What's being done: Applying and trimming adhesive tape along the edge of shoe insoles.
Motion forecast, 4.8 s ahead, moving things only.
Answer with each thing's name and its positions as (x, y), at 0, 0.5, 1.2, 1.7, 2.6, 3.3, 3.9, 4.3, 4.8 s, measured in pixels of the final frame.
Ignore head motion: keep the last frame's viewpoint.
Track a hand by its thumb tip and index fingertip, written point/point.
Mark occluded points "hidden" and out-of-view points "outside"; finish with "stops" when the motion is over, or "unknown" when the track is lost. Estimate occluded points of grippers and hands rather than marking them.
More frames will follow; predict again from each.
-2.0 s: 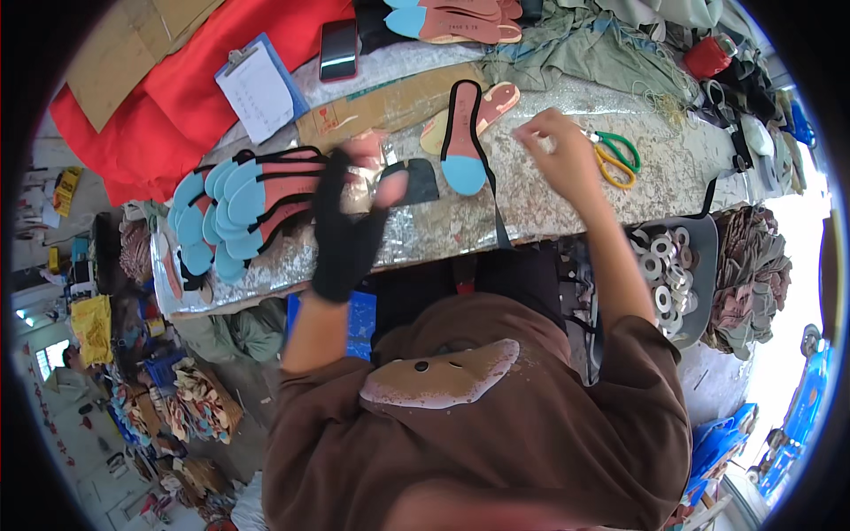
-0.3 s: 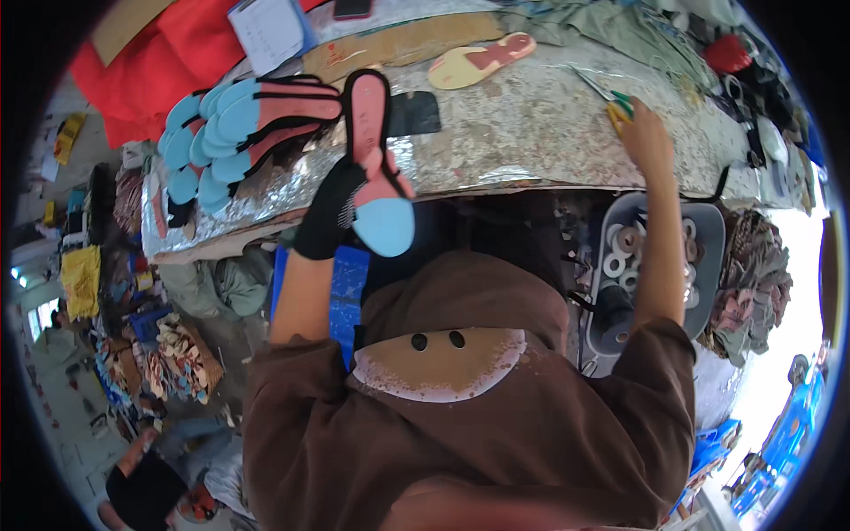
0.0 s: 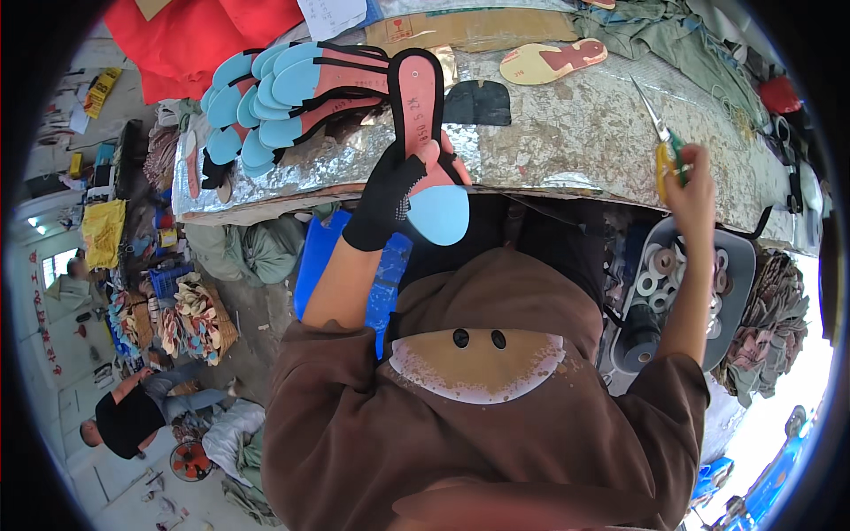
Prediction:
pink and blue insole with black edging: (424, 149) (462, 202) (420, 176) (480, 196) (354, 63) (340, 96) stops
green and yellow handled scissors: (665, 141) (525, 246) (643, 182) (673, 135) stops
pink and blue insole with cream underside: (554, 61) (554, 61) (554, 61) (554, 61) (554, 61) (521, 77) (537, 115) stops
black tape strip: hidden hidden hidden hidden hidden hidden (568, 225) (548, 240) (534, 236)
left hand: (432, 145)/(450, 150) (476, 187)/(478, 170) (446, 180)/(440, 174) (491, 186)/(492, 191) (399, 80)/(382, 41) (538, 249)/(545, 214) (558, 247)/(547, 237) (498, 244)/(491, 233) (380, 228)/(376, 226)
right hand: (668, 171)/(679, 147) (509, 286)/(522, 229) (638, 196)/(650, 161) (513, 222)/(518, 235) (569, 201)/(577, 208) (551, 79)/(534, 60) (583, 235)/(580, 230) (595, 236)/(612, 245) (643, 246)/(652, 262)

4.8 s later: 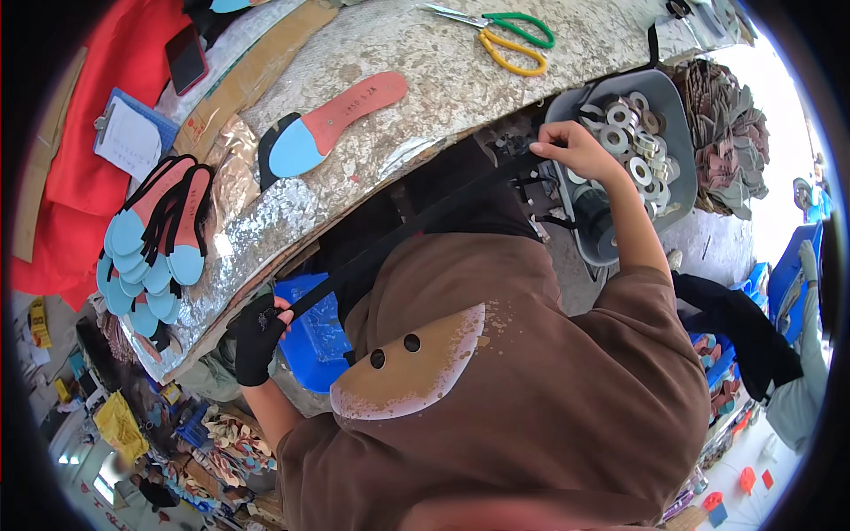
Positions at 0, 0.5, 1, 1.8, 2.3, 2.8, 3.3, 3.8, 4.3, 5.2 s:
pink and blue insole with cream underside: (335, 122) (335, 122) (328, 147) (328, 149) (331, 150) (331, 151) (345, 144) (372, 134) (349, 202) (303, 236)
black tape strip: (412, 227) (365, 189) (355, 129) (339, 108) (339, 114) (348, 128) (358, 122) (400, 111) (391, 161) (289, 192)
left hand: (288, 310)/(285, 309) (336, 172)/(330, 165) (311, 160)/(303, 146) (303, 158)/(283, 143) (305, 154)/(300, 150) (304, 152)/(303, 142) (342, 140)/(349, 131) (381, 132)/(365, 126) (367, 203)/(341, 198) (267, 214)/(277, 194)
right hand: (531, 155)/(553, 162) (367, 197)/(385, 199) (332, 130)/(332, 118) (309, 139)/(301, 135) (322, 117)/(322, 107) (343, 127)/(349, 117) (368, 121)/(372, 109) (396, 113)/(402, 100) (402, 143)/(450, 147) (308, 211)/(314, 199)

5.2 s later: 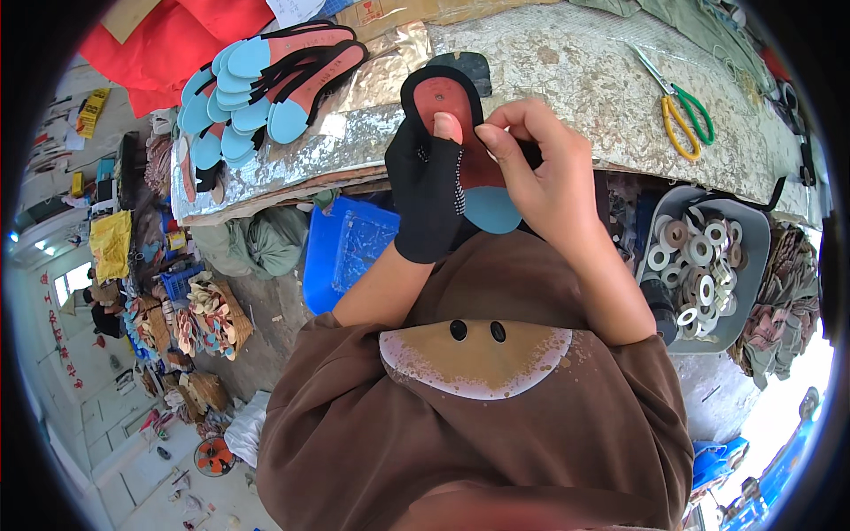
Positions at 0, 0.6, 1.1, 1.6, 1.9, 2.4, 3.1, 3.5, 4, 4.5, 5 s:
green and yellow handled scissors: (673, 98) (673, 98) (673, 98) (673, 98) (673, 98) (677, 104) (525, 224) (528, 221) (637, 101) (646, 103) (646, 103)
pink and blue insole with cream underside: (467, 153) (477, 172) (472, 160) (472, 155) (469, 148) (458, 95) (430, 137) (497, 244) (420, 135) (463, 158) (329, 87)
black tape strip: (477, 109) (484, 149) (486, 144) (490, 142) (490, 133) (476, 84) (456, 111) (522, 242) (432, 118) (478, 145) hidden
left hand: (447, 112)/(460, 103) (485, 126)/(492, 134) (496, 165)/(497, 150) (515, 163)/(509, 142) (498, 157)/(523, 171) (466, 105)/(482, 103) (454, 117)/(448, 100) (491, 193)/(507, 167) (456, 133)/(454, 134) (429, 150)/(456, 123) (368, 77)/(345, 57)
right hand: (481, 136)/(493, 130) (500, 177)/(513, 173) (536, 152)/(530, 152) (522, 165)/(528, 169) (547, 170)/(534, 177) (689, 139)/(690, 109) (512, 269)/(518, 193) (511, 257)/(526, 190) (639, 127)/(648, 90) (514, 179)/(528, 186) (688, 181)/(690, 180)

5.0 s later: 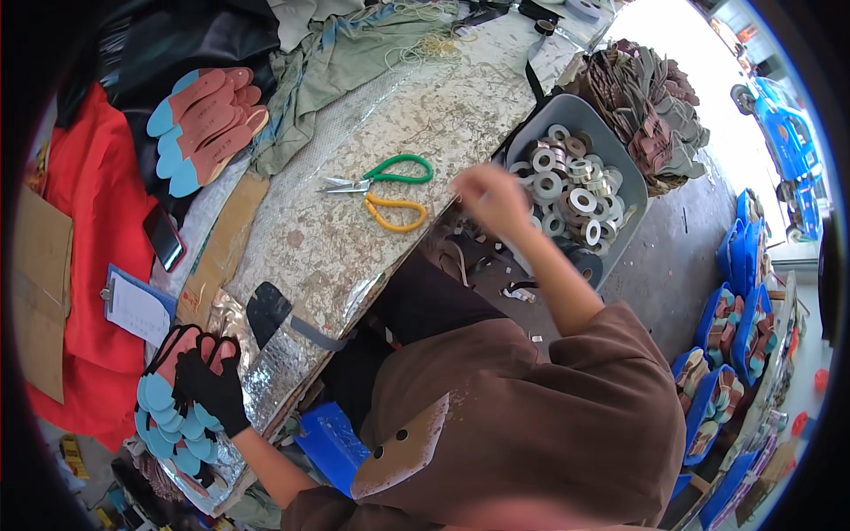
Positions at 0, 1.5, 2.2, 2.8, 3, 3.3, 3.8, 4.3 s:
long black tape strip: (535, 86) (432, 316) (455, 397) (444, 350) (333, 400) (347, 363) (304, 378) (323, 385)
left hand: (228, 350)/(205, 347) (345, 498)/(344, 485) (281, 472)/(280, 467) (314, 450)/(304, 445) (357, 411)/(350, 399) (356, 379)/(347, 369) (278, 378)/(279, 369) (318, 363)/(304, 340)
right hand: (463, 189)/(463, 185) (517, 104)/(504, 100) (628, 249)/(625, 261) (640, 146)/(643, 137) (542, 142)/(550, 122) (372, 357)/(384, 347) (371, 348)/(367, 339) (413, 187)/(388, 161)

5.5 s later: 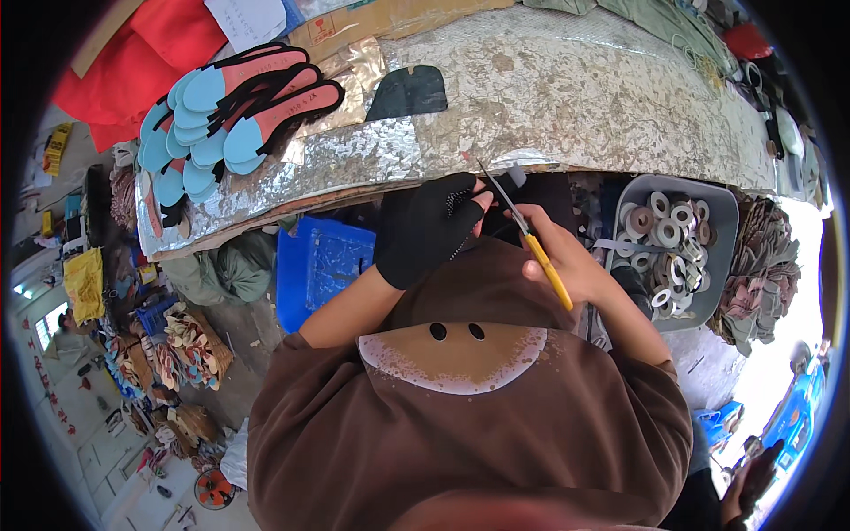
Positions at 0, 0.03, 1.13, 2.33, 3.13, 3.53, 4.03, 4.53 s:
green and yellow handled scissors: (529, 236) (528, 236) hidden (671, 114) stops
long black tape strip: (497, 190) (497, 190) (458, 175) (518, 143) (507, 113) (493, 102) (489, 91) (498, 112)
pink and blue insole: hidden hidden hidden outside (462, 100) (468, 119) stops
left hand: (484, 196)/(487, 206) (486, 199)/(487, 210) (446, 152)/(442, 142) outside (435, 108)/(431, 83) (435, 110)/(433, 81) (436, 106)/(434, 78) (436, 113)/(434, 105)
right hand: (516, 271)/(516, 216) (515, 272)/(515, 215) (459, 204)/(458, 184) (506, 142)/(508, 142) (496, 93)/(487, 88) (464, 87)/(458, 73) (459, 98)/(453, 90) (478, 106)/(484, 103)

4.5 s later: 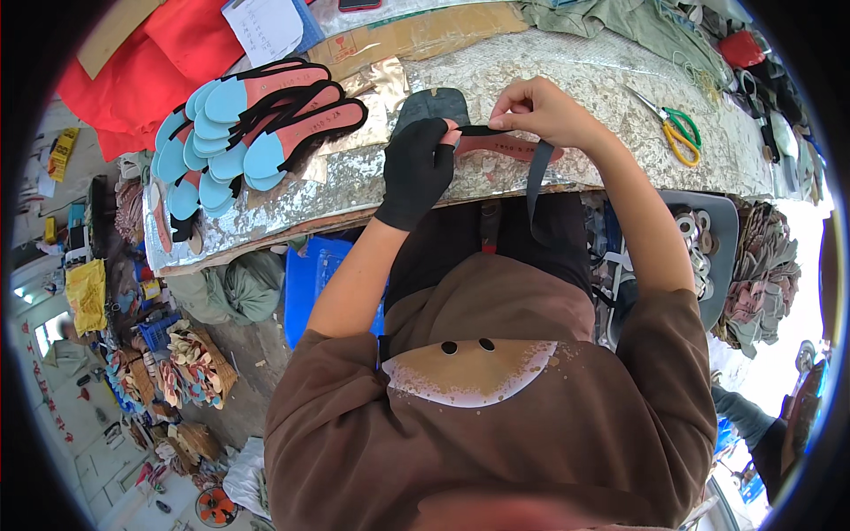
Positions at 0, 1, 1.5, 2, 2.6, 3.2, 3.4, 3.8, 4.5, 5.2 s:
green and yellow handled scissors: (669, 122) (669, 122) (669, 122) (669, 122) (669, 122) (669, 122) (669, 122) (669, 122) (665, 118) (492, 251)
long black tape strip: (511, 130) (523, 137) (549, 159) (490, 136) (486, 166) (505, 169) (474, 161) (492, 160) (327, 165) (433, 160)
pink and blue insole: (485, 143) (502, 147) (504, 166) (458, 190) (476, 203) (491, 186) (459, 181) (477, 174) (318, 191) (406, 181)
left hand: (452, 133)/(450, 125) (492, 137)/(496, 134) (528, 177)/(499, 161) (457, 154)/(454, 176) (479, 152)/(491, 161) (510, 189)/(514, 175) (492, 177)/(494, 167) (512, 191)/(522, 180) (299, 189)/(334, 188) (422, 173)/(414, 160)
right hand: (492, 125)/(497, 122) (544, 146)/(554, 138) (565, 153)/(590, 170) (526, 164)/(531, 162) (489, 183)/(503, 179) (521, 190)/(523, 178) (528, 184)/(523, 183) (519, 190)/(527, 190) (673, 131)/(675, 113) (482, 284)/(476, 229)

